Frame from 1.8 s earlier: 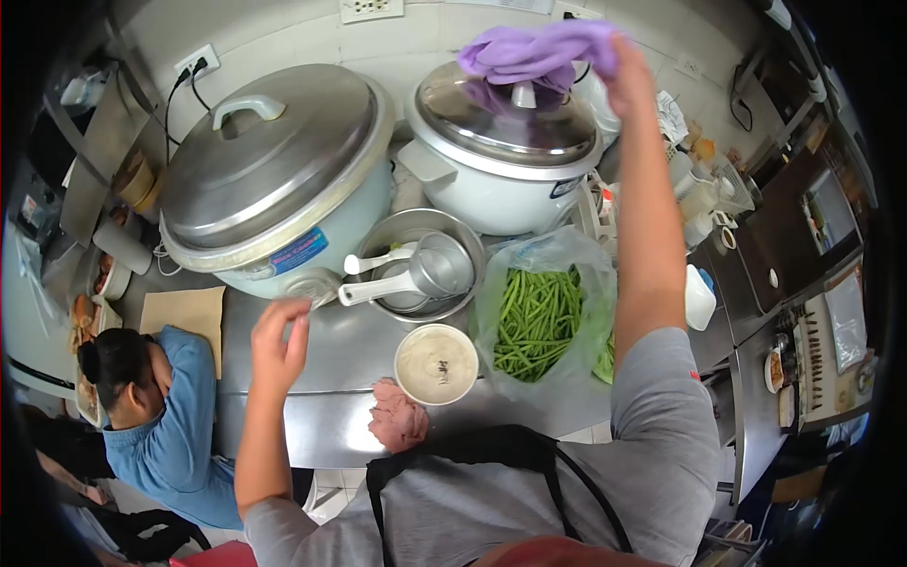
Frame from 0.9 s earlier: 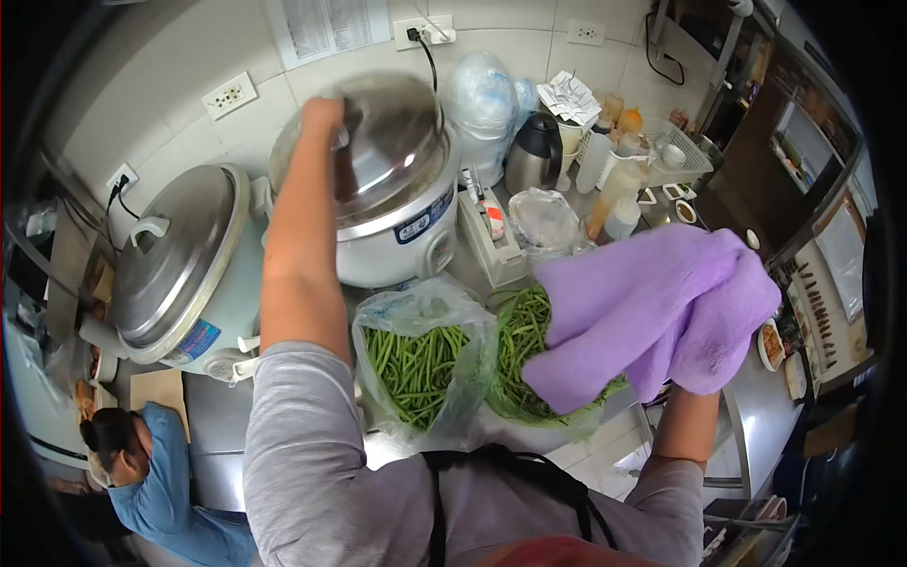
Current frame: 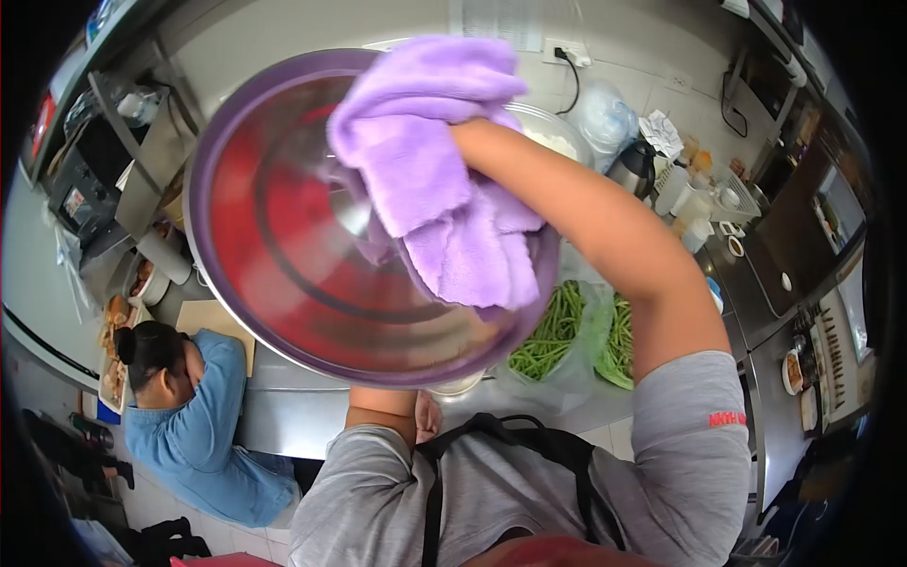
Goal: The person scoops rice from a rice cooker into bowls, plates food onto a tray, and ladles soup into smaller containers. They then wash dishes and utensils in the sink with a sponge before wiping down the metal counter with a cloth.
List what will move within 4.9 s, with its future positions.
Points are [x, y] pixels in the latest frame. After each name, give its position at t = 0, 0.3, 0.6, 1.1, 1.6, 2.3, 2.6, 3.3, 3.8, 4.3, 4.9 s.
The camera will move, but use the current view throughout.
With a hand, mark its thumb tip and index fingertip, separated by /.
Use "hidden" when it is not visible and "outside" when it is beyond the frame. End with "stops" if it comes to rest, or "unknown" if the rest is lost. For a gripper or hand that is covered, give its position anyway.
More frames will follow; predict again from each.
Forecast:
purple towel: [432, 170] [399, 261] [501, 119] [657, 152] [316, 161] [335, 154] [342, 146] [355, 149] stops
small steel rice cooker lid: [361, 215] [272, 165] [342, 102] [298, 146] [286, 172] [311, 183] [315, 174] stops
small metal bowl: [455, 276] [455, 276] [455, 276] [455, 276] [455, 276] [455, 276] [455, 276] [449, 273] [432, 246] [429, 251] [430, 220]
white plastic rice paddle: [401, 268] [401, 268] [401, 268] [401, 268] [401, 268] [401, 268] [401, 268] [401, 268] hidden hidden [422, 268]
left hand: [400, 184]/[431, 191] [304, 156]/[339, 163] [242, 38]/[262, 56] [278, 99]/[283, 105] [245, 109]/[257, 110] [264, 153]/[249, 149] [267, 143]/[250, 142] [276, 176]/[251, 153] [417, 249]/[400, 239] [406, 245]/[405, 220] [402, 232]/[405, 196]
right hand: [388, 119]/[382, 113] [392, 281]/[388, 270] [476, 19]/[458, 21] [508, 72]/[508, 72] [307, 144]/[325, 124] [359, 211]/[362, 162] [373, 208]/[366, 150] [436, 288]/[448, 282] [442, 280]/[440, 279] [441, 228]/[443, 220] [449, 277]/[440, 271]

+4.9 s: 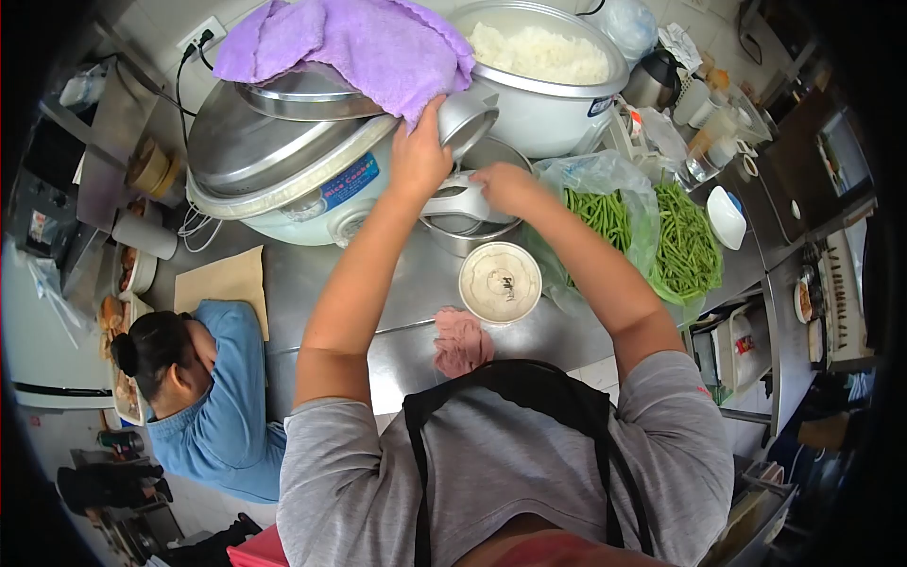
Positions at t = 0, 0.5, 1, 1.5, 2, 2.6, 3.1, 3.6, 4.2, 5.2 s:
small metal bowl: [466, 125] [486, 118] [478, 119] [481, 116] [471, 135] [516, 76] [488, 10] [495, 10] [493, 13] [513, 29]
white plastic rice paddle: [456, 181] [474, 176] [493, 170] [523, 148] [529, 150] [558, 34] [539, 28] [540, 63] [565, 72] [537, 69]
left hand: [439, 140]/[441, 96] [453, 142]/[474, 96] [449, 140]/[464, 97] [450, 144]/[459, 100] [450, 158]/[443, 121] [482, 86]/[488, 75] [460, 15]/[449, 22] [475, 12]/[459, 20] [471, 9]/[457, 21] [491, 17]/[491, 24]
right hand: [489, 189]/[476, 183] [406, 197]/[420, 175] [529, 173]/[527, 174] [573, 165]/[565, 156] [584, 164]/[570, 153] [587, 40]/[570, 29] [548, 24]/[538, 24] [555, 62]/[542, 62] [575, 79]/[568, 82] [561, 64]/[550, 64]

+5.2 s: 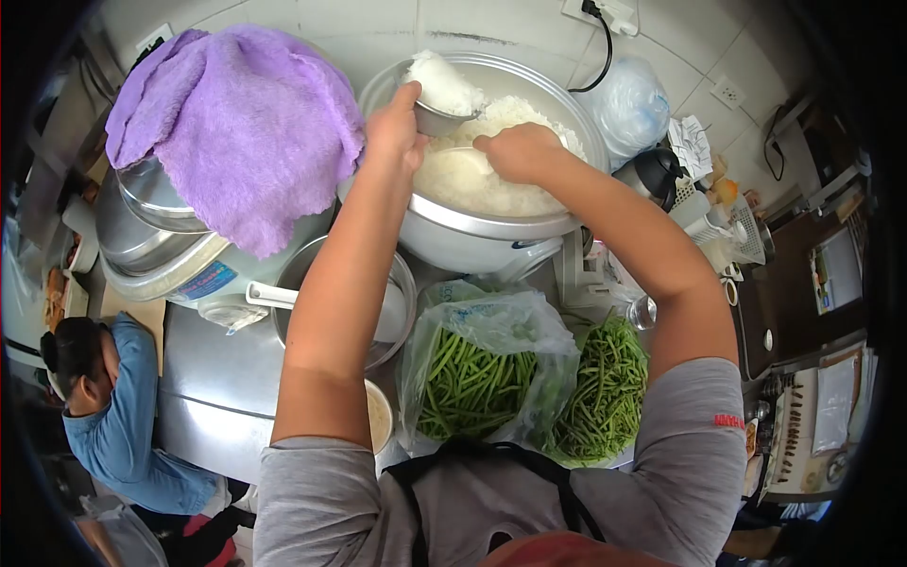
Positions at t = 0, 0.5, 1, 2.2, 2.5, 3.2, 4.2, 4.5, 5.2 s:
small metal bowl: [442, 102] [441, 96] [453, 105] [459, 112] [459, 95] [463, 73] [492, 106] [452, 77] [419, 111]
white plastic rice paddle: [471, 160] [519, 180] [486, 95] [488, 67] [499, 92] [577, 114] [523, 81] [526, 113] [529, 118]
left hand: [414, 82]/[423, 89] [414, 83]/[423, 83] [421, 90]/[434, 91] [444, 93]/[452, 97] [432, 88]/[441, 88] [436, 75]/[449, 64] [470, 93]/[478, 89] [426, 76]/[443, 69] [375, 123]/[401, 103]
right hand: [505, 160]/[492, 156] [529, 175]/[513, 166] [514, 123]/[498, 87] [497, 75]/[504, 81] [503, 84]/[502, 94] [569, 95]/[545, 106] [526, 102]/[515, 96] [540, 149]/[535, 122] [532, 144]/[533, 121]

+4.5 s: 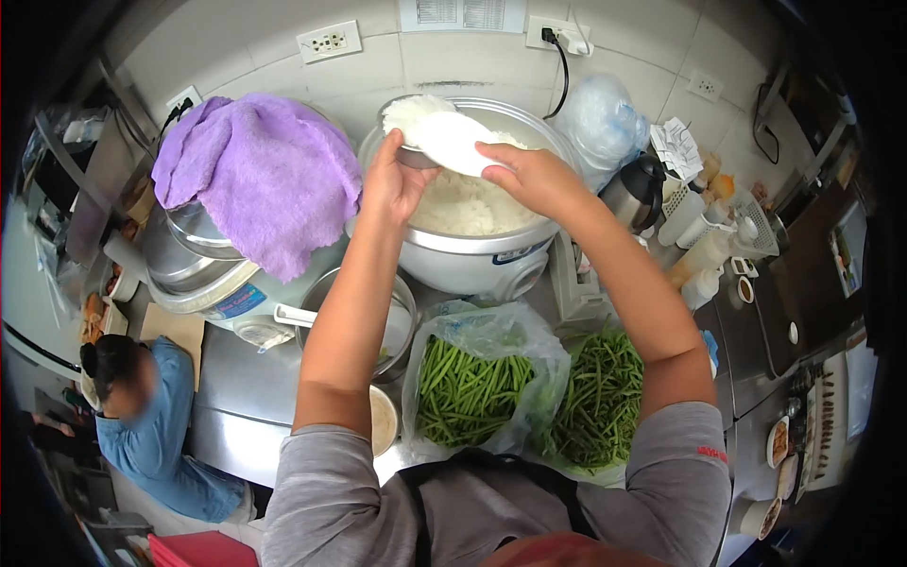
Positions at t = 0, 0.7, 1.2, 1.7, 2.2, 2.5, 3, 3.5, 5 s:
purple towel: [262, 177] [262, 177] [262, 177] [245, 147] [465, 134] [471, 137] [460, 129] [454, 54] [492, 152]
small steel rice cooker lid: [230, 213] [230, 213] [230, 213] [232, 194] [427, 155] [439, 157] [446, 159] [459, 158] [459, 158]
small metal bowl: [418, 128] [390, 159] [195, 327] [181, 397] [186, 383] [189, 387] hidden hidden [203, 381]
white plastic rice paddle: [468, 147] [482, 146] [384, 300] stops
left hand: [396, 130]/[413, 121] [357, 172]/[378, 154] [162, 367]/[185, 320] [159, 423]/[173, 393] [163, 407]/[177, 381] [166, 409]/[180, 385] unknown
right hand: [491, 175]/[489, 153] [493, 172]/[495, 152] [358, 278]/[344, 265] [233, 127]/[240, 96] [444, 97]/[460, 73] [460, 96]/[475, 79] [426, 103]/[446, 98] outside [455, 122]/[472, 90]

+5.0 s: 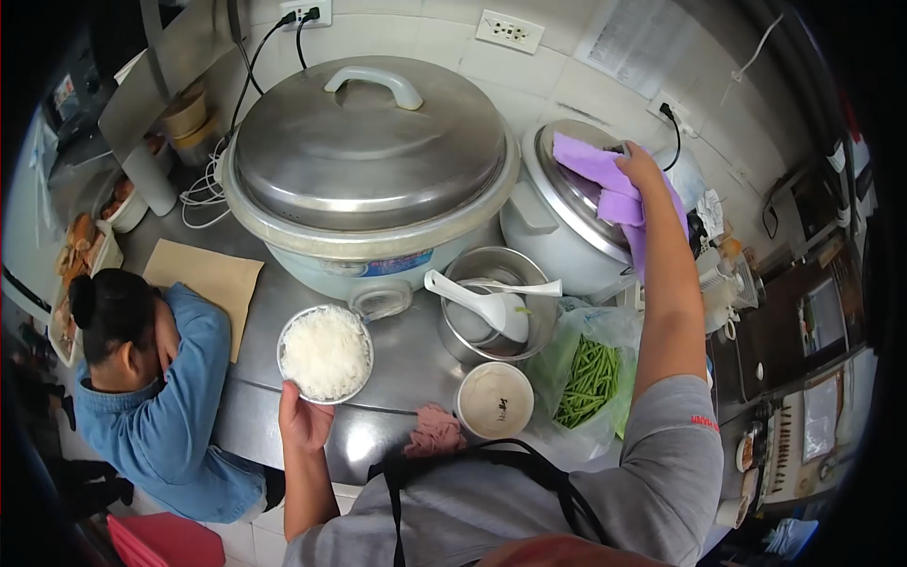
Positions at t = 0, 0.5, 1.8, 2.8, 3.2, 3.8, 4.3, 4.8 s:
purple towel: [621, 187] [646, 182] [626, 178] stops
small metal bowl: [325, 354] [315, 362] [703, 496] [713, 377] [706, 370] [714, 368] [738, 370] [727, 376]
white square plate: [698, 376] [698, 376] [698, 376] [698, 376] [698, 376] [712, 374] [706, 375] [735, 380]
left hand: [282, 381]/[305, 347] [276, 391]/[292, 355] [695, 484]/[691, 479] [704, 371]/[697, 361] [685, 369]/[682, 355] [699, 366]/[702, 355] [699, 384]/[701, 378] [721, 363]/[713, 354]
right hand: [619, 160]/[629, 138] [661, 92]/[669, 78] [711, 503]/[699, 487] [700, 391]/[702, 382] [695, 385]/[696, 371] [708, 380]/[707, 374] [738, 375]/[740, 365] [750, 370]/[731, 362]

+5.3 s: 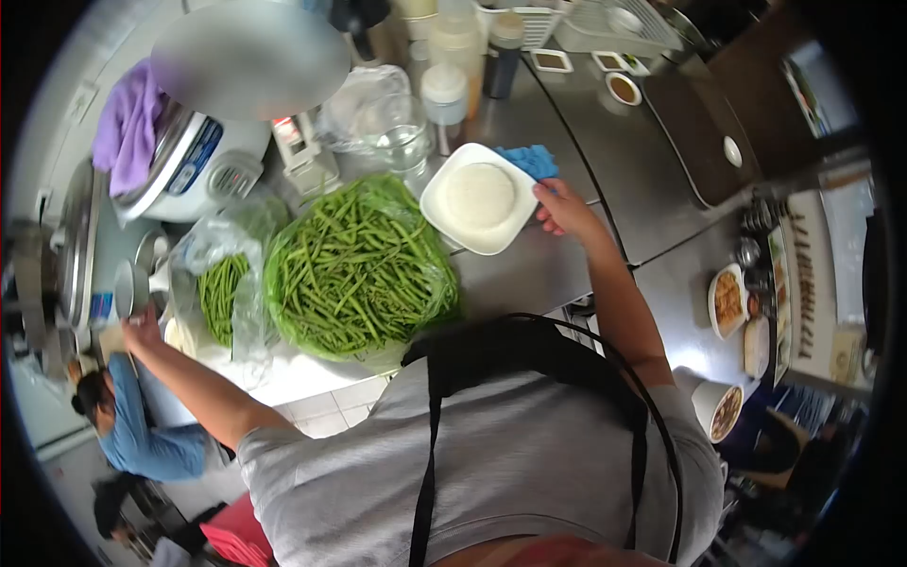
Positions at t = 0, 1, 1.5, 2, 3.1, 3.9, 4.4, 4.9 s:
small metal bowl: [129, 289] [151, 269] [157, 285] hidden hidden hidden hidden hidden
white square plate: [479, 198] [666, 158] [720, 166] stops
white plate of fried food: [728, 301] [728, 301] [728, 301] [728, 301] [723, 151] [682, 104] stops
wooden clothespin: hidden hidden hidden hidden [813, 284] [754, 180] [743, 179] [746, 181]
left hand: [121, 313]/[128, 302] [147, 271]/[131, 282] [207, 250]/[174, 251] [605, 122]/[589, 99] [705, 150]/[705, 154] [672, 88]/[659, 91] [675, 101]/[665, 99] [628, 140]/[613, 129]
right hand: [534, 187]/[542, 190] [685, 189]/[675, 182] [716, 177]/[707, 173] [740, 286]/[739, 275] [812, 286]/[814, 287] [763, 177]/[764, 181] [756, 177]/[757, 184] [763, 172]/[762, 170]

